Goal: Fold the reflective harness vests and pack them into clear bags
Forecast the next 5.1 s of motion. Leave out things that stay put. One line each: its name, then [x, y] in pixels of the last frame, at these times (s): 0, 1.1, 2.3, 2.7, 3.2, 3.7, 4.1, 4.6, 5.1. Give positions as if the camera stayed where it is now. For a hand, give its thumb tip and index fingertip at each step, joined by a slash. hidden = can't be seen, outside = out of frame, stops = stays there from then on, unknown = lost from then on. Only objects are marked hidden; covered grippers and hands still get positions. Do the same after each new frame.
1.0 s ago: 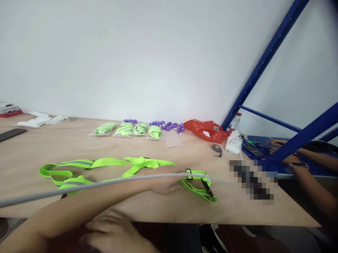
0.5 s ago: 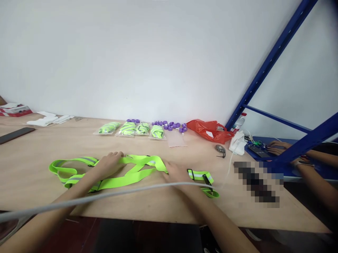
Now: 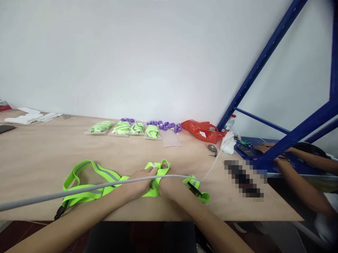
neon green reflective harness vest: [135, 183] [151, 160] [152, 170] [152, 169] [151, 170] [148, 168] stops
left hand: [150, 180]/[157, 176] [150, 128]/[152, 122] [144, 187]/[144, 188] [155, 191]/[163, 185] [156, 194]/[161, 191] [149, 196]/[154, 195] [146, 187]/[148, 187] [178, 193]/[189, 182] [181, 198]/[204, 183]
right hand: [152, 180]/[151, 183] [191, 184]/[190, 175] unknown

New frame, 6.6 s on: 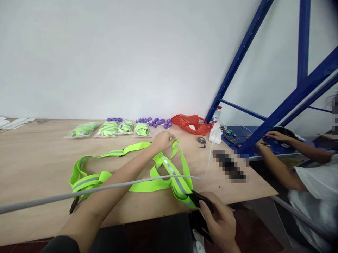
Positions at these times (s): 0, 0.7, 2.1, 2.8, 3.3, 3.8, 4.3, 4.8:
neon green reflective harness vest: [145, 172] [143, 169] [147, 164] [145, 160] [141, 167] [143, 166] [143, 168] [139, 169]
left hand: [175, 139]/[176, 139] [161, 156]/[162, 152] [162, 128]/[160, 126] [157, 174]/[164, 159] [151, 214]/[161, 186] [186, 210]/[182, 182] [137, 214]/[147, 205] [78, 201]/[75, 193]
right hand: [201, 200]/[196, 198] [193, 198]/[189, 193] [187, 208]/[181, 204] [186, 139]/[187, 137] [189, 153]/[186, 148] [185, 161]/[181, 155] [165, 188]/[162, 177] [165, 183]/[161, 172]

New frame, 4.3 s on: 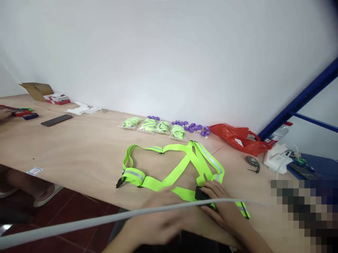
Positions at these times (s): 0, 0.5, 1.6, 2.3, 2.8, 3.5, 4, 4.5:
neon green reflective harness vest: [178, 172] [178, 173] [177, 176] [174, 176] [174, 174] [173, 176] [174, 175] [175, 174]
left hand: [181, 221]/[191, 215] [127, 182]/[125, 174] [96, 173]/[100, 170] [112, 173]/[120, 163] [138, 191]/[139, 172] [133, 185]/[135, 169] unknown
right hand: [202, 203]/[198, 189] [204, 198]/[200, 184] [177, 192]/[176, 195] [168, 153]/[166, 155] [158, 150]/[158, 147] [159, 137]/[159, 135] [185, 161]/[184, 157] [218, 197]/[214, 195]

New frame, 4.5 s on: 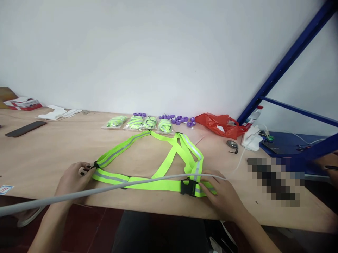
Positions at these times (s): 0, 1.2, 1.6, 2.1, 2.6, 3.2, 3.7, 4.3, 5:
neon green reflective harness vest: [163, 167] [173, 166] [171, 167] [174, 171] [175, 172] [168, 167] [166, 171] [169, 172] [179, 175]
right hand: [202, 180]/[198, 180] [195, 144]/[196, 137] [181, 137]/[179, 134] [181, 139]/[178, 137] [181, 133]/[180, 130] [187, 193]/[186, 185] [159, 130]/[156, 129] [156, 127]/[155, 127] [166, 129]/[164, 126]

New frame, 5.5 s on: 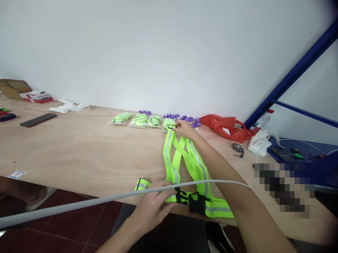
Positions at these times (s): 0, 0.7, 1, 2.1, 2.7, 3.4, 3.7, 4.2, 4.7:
left hand: [172, 200]/[176, 192] [159, 210]/[165, 183] [157, 211]/[163, 183] [167, 205]/[176, 194] [159, 202]/[163, 190] [163, 206]/[171, 183] [165, 205]/[174, 183] [167, 199]/[171, 179] [166, 197]/[170, 179]
right hand: [174, 129]/[175, 128] [180, 126]/[178, 124] [180, 128]/[177, 125] [187, 182]/[183, 171] [198, 226]/[189, 194] [198, 214]/[188, 192] [197, 214]/[187, 191] [196, 208]/[189, 180] [195, 208]/[189, 176]

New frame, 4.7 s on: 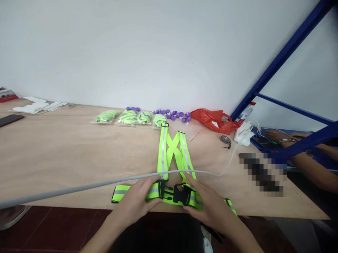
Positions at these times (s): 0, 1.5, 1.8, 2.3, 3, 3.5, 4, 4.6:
left hand: [159, 197]/[162, 178] [159, 200]/[161, 180] [159, 200]/[159, 179] [158, 198]/[159, 180] [157, 195]/[155, 179] [159, 200]/[157, 185] [144, 199]/[145, 175] [123, 202]/[129, 188]
right hand: [188, 204]/[182, 172] [187, 203]/[180, 175] [186, 201]/[180, 174] [186, 200]/[179, 176] [184, 199]/[179, 175] [178, 202]/[172, 179] [184, 201]/[181, 178] [233, 220]/[223, 200]

